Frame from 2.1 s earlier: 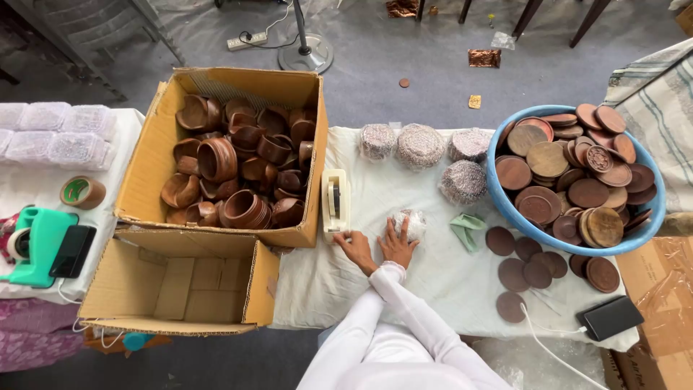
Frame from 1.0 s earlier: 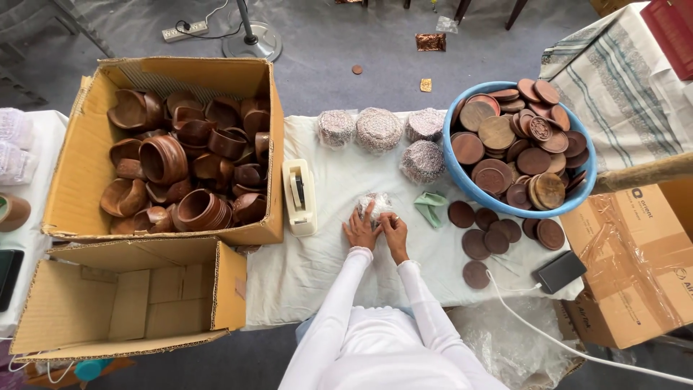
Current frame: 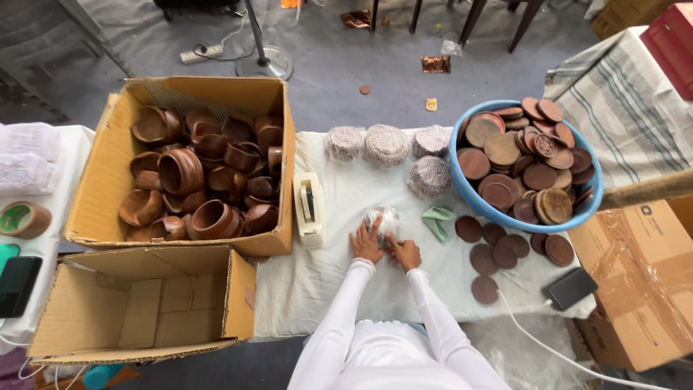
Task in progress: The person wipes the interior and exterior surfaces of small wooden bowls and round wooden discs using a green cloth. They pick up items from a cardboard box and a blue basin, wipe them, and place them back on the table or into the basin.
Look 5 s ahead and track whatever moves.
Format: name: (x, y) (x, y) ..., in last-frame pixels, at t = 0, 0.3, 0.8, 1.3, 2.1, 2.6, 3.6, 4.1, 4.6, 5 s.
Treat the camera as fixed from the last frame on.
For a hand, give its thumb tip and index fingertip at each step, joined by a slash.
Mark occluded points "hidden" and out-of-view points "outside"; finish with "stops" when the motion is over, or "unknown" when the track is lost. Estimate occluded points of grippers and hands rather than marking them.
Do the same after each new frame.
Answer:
left hand: (383, 250)/(379, 214) (385, 252)/(381, 215) (386, 245)/(382, 214) (385, 244)/(379, 214) (377, 246)/(368, 224) (382, 253)/(376, 223) stops
right hand: (384, 235)/(389, 252) (390, 237)/(393, 245) (315, 214)/(316, 223) (303, 218)/(307, 218) (355, 231)/(357, 233) (376, 219)/(383, 226) (385, 228)/(401, 232) (392, 230)/(405, 239) (396, 229)/(398, 236) (398, 232)/(407, 233)

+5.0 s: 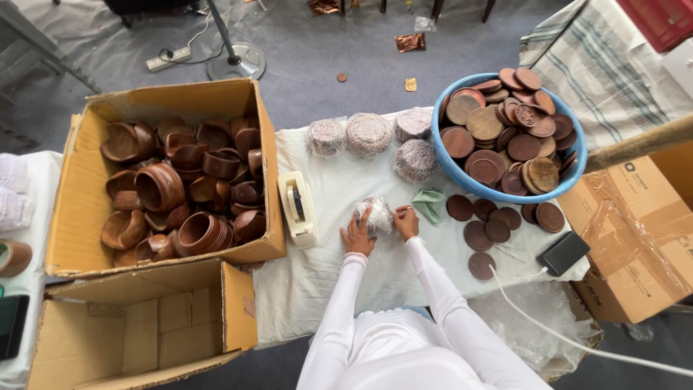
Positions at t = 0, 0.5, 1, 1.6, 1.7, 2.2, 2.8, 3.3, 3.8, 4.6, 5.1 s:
plastic-wrapped round bundle: (375, 214) (371, 216) (371, 222) (385, 226) (388, 225) (367, 209) (378, 143) (397, 113) (411, 111) stops
left hand: (377, 240)/(368, 206) (381, 232)/(367, 207) (371, 227)/(368, 213) (398, 244)/(393, 216) (400, 244)/(398, 213) (375, 221)/(353, 196) (378, 142)/(365, 145) (401, 112)/(379, 110) (407, 129)/(387, 113) (242, 178)/(223, 170) (218, 184)/(177, 177)
right hand: (390, 209)/(399, 210) (397, 224)/(397, 219) (378, 223)/(380, 225) (390, 218)/(385, 227) (396, 216)/(389, 226) (403, 221)/(392, 229) (401, 220)/(392, 228) (389, 225)/(384, 237) (390, 221)/(385, 232) (388, 218)/(384, 228) (393, 218)/(389, 228)

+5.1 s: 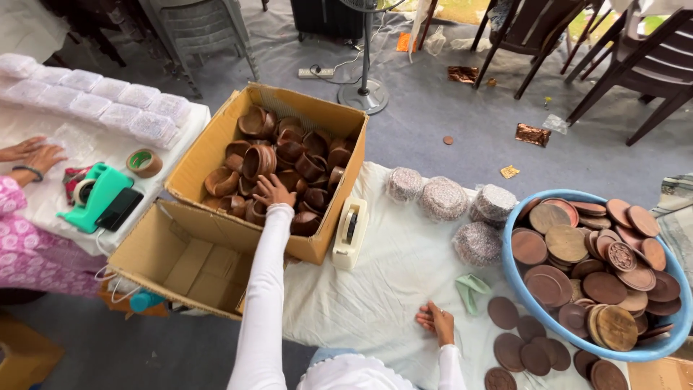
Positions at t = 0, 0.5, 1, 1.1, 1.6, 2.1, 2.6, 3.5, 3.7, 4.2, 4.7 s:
ridged wooden bowl: (259, 163) (256, 164) (297, 172) (322, 183) (424, 290) (434, 283) (435, 283) (435, 285) stops
green cloth: (471, 291) (471, 291) (471, 291) (471, 291) (471, 291) (486, 306) (429, 288) (422, 289) stops
left hand: (295, 191)/(269, 172) (280, 183)/(259, 169) (301, 177)/(294, 177) (338, 201)/(328, 198) (436, 306)/(432, 298) (416, 320)/(417, 296) (438, 305)/(417, 259) (436, 312)/(422, 261) (438, 310)/(422, 264) stops
right hand: (430, 300)/(423, 308) (429, 300)/(421, 308) (431, 305)/(422, 313) (430, 303)/(421, 311) (453, 315)/(456, 309) (475, 313)/(482, 296) (439, 290)/(432, 277) (430, 285)/(430, 285) (423, 280)/(423, 282) (435, 293)/(436, 289) (427, 289)/(425, 287)

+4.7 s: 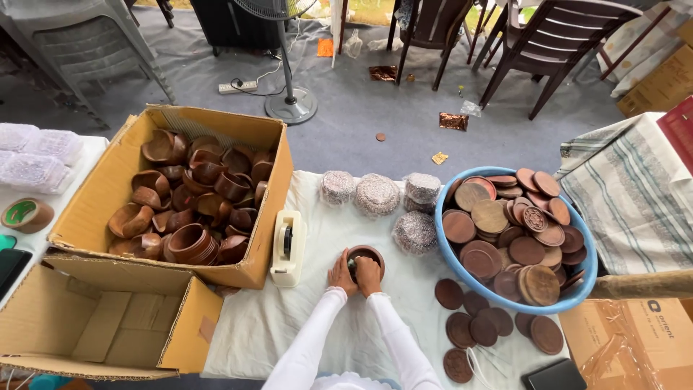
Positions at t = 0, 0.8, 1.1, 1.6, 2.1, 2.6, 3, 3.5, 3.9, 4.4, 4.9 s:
green cloth: (353, 263) (355, 264) (354, 261) (352, 255) (358, 263) (360, 248) (359, 262) (355, 250) (357, 265) (363, 254) (358, 256)
right hand: (356, 266)/(355, 264) (358, 263)/(356, 261) (357, 255)/(357, 252) (362, 260)/(361, 257) (367, 258)/(366, 257) (364, 246)/(365, 245) (365, 262)/(362, 257) (357, 255)/(357, 256) (362, 265)/(362, 263) (368, 256)/(366, 247) (362, 252)/(362, 250)

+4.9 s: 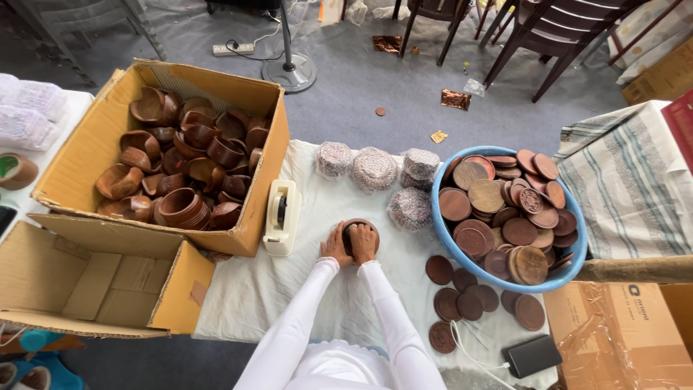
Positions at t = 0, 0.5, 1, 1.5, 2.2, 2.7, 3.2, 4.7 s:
green cloth: (352, 237) (347, 239) (348, 232) (357, 235) (363, 236) (366, 237) (355, 237) (382, 237)
left hand: (359, 261)/(342, 220) (360, 261)/(341, 219) (362, 259)/(343, 218) (365, 266)/(342, 222) (365, 266)/(343, 223) (365, 266)/(342, 223) (361, 259)/(341, 222) (349, 244)/(331, 237)
right hand: (356, 233)/(356, 231) (357, 243)/(358, 240) (357, 245)/(357, 242) (363, 235)/(363, 235) (358, 239)/(359, 237) (359, 256)/(362, 253) (355, 253)/(351, 247) (386, 232)/(384, 232)

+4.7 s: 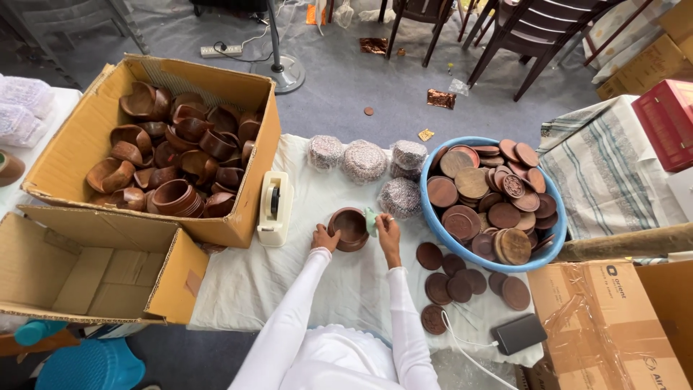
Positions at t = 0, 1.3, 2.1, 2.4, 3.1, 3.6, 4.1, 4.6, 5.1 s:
green cloth: (372, 221) (344, 243) (346, 237) (350, 243) (353, 242) (349, 242) (349, 245) (350, 238) (345, 240)
right hand: (376, 216)/(375, 216) (347, 261)/(344, 248) (334, 254)/(337, 243) (356, 262)/(347, 250) (355, 256)/(349, 253) (341, 255)/(341, 244) (338, 259)/(339, 255) (362, 253)/(351, 246) (346, 254)/(343, 246)

